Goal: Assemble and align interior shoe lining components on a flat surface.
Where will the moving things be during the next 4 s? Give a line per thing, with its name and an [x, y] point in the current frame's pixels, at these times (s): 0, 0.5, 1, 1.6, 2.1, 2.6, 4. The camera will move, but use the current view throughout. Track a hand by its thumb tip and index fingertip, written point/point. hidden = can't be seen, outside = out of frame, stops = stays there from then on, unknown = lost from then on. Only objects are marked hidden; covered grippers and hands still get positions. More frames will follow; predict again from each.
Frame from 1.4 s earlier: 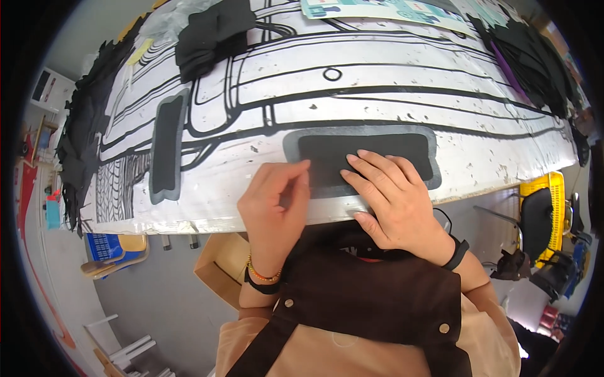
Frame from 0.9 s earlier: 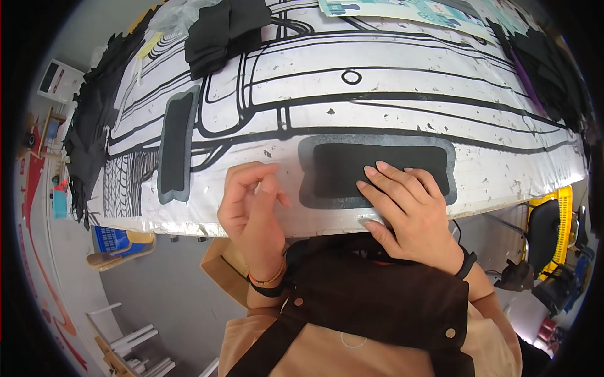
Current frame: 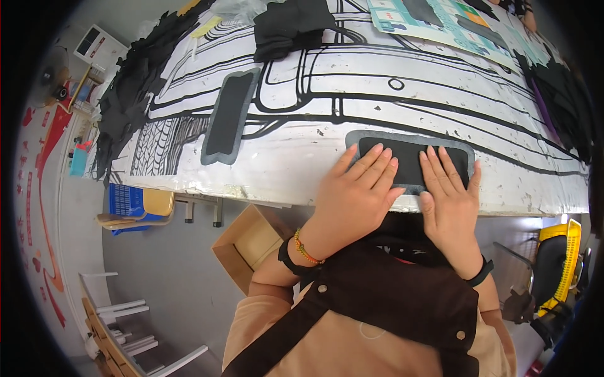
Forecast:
black shoe lining with gray backing: [410, 162] [406, 184] [180, 94] [208, 103] [216, 98] hidden hidden
plain gray lining piece: [481, 31] [481, 31] [481, 31] [481, 31] [481, 31] [477, 36] [406, 127]
left hand: [396, 190]/[394, 163] [362, 209]/[380, 202] [172, 144]/[166, 138] [214, 134]/[203, 136] [449, 58]/[449, 35] [454, 34]/[450, 18] [333, 136]/[332, 106]
right hand: [422, 190]/[427, 157] [461, 174]/[448, 161] [515, 170]/[492, 167] [501, 165]/[490, 163] [504, 169]/[498, 163] [491, 173]/[493, 168] [491, 166]/[492, 162]

